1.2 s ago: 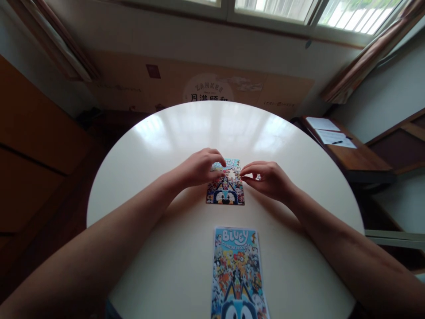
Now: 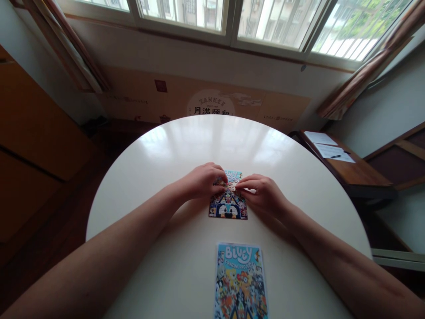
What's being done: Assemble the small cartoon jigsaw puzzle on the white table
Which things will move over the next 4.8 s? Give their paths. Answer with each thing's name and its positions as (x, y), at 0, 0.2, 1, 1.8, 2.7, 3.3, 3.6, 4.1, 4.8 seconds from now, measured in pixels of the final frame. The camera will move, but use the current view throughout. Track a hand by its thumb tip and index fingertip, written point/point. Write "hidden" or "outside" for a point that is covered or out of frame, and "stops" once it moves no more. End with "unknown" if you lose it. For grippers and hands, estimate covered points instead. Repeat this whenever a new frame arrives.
left hand: (222, 189)/(226, 186) (222, 189)/(226, 186) (237, 186)/(236, 186) (237, 187)/(237, 187) (217, 168)/(217, 168) (220, 182)/(224, 176) (227, 182)/(229, 177) (235, 186)/(236, 186) (224, 184)/(227, 183)
right hand: (238, 191)/(234, 190) (239, 191)/(234, 191) (243, 188)/(241, 182) (243, 189)/(239, 184) (244, 187)/(239, 180) (245, 187)/(239, 174) (245, 187)/(240, 171) (243, 187)/(239, 172) (239, 186)/(233, 186)

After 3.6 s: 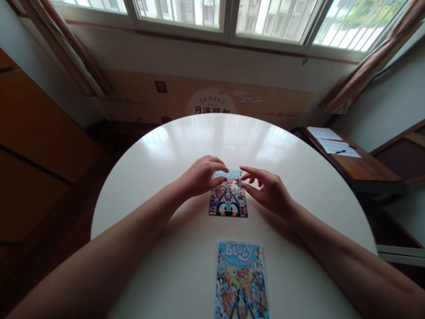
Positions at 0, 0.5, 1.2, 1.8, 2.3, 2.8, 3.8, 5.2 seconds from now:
small jigsaw piece: (262, 187) (262, 187) (262, 187) (262, 187) (262, 187) (265, 188) (256, 188) (256, 198)
left hand: (226, 180)/(229, 175) (234, 184)/(236, 183) (224, 183)/(227, 181) (225, 182)/(230, 179) (218, 180)/(232, 183) (218, 179)/(234, 183) (224, 176)/(232, 177) (224, 179)/(231, 180)
right hand: (244, 185)/(239, 169) (243, 184)/(238, 170) (239, 183)/(233, 184) (245, 180)/(236, 178) (273, 180)/(267, 179) (268, 189)/(263, 188) (266, 180)/(262, 178) (265, 199)/(260, 201)

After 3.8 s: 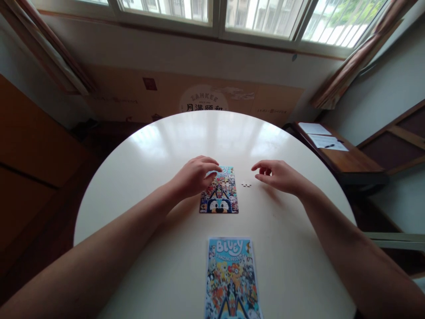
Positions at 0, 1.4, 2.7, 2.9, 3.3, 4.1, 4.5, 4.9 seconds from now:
small jigsaw piece: (246, 185) (246, 195) (236, 192) (232, 187) (229, 181) (222, 182) stops
left hand: (214, 175)/(222, 175) (214, 178)/(222, 178) (234, 191)/(234, 194) (231, 187)/(232, 191) (228, 179)/(224, 186) (216, 183)/(221, 184) (216, 184)/(224, 185) (216, 184)/(223, 188)
right hand: (256, 177)/(253, 175) (256, 195)/(250, 198) (235, 196)/(236, 194) (233, 191)/(233, 188) (231, 186)/(229, 184) (229, 187)/(225, 187) (229, 187)/(224, 187) (235, 182)/(228, 182)

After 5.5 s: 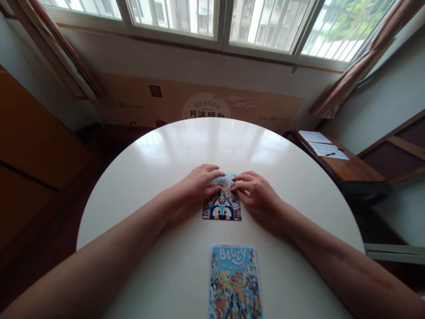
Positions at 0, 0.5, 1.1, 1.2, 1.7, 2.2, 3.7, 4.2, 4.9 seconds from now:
small cartoon jigsaw puzzle: (222, 197) (222, 197) (222, 197) (222, 197) (222, 195) (250, 184) (291, 147) stops
Bluey reference picture sheet: (234, 287) (234, 287) (234, 287) (234, 287) (234, 287) (234, 287) (234, 287) (231, 281) (313, 178)
left hand: (220, 188)/(225, 176) (238, 197)/(231, 175) (245, 207)/(241, 183) (246, 205)/(241, 181) (189, 148)/(193, 145) (191, 149)/(194, 147) (194, 152)/(198, 151) (194, 151)/(197, 150) (197, 153)/(199, 151)
right hand: (238, 191)/(231, 193) (247, 186)/(240, 190) (261, 173)/(253, 171) (262, 173)/(253, 171) (228, 202)/(218, 186) (243, 203)/(237, 184) (253, 256)/(239, 240) outside/(219, 314) (327, 193)/(316, 189)

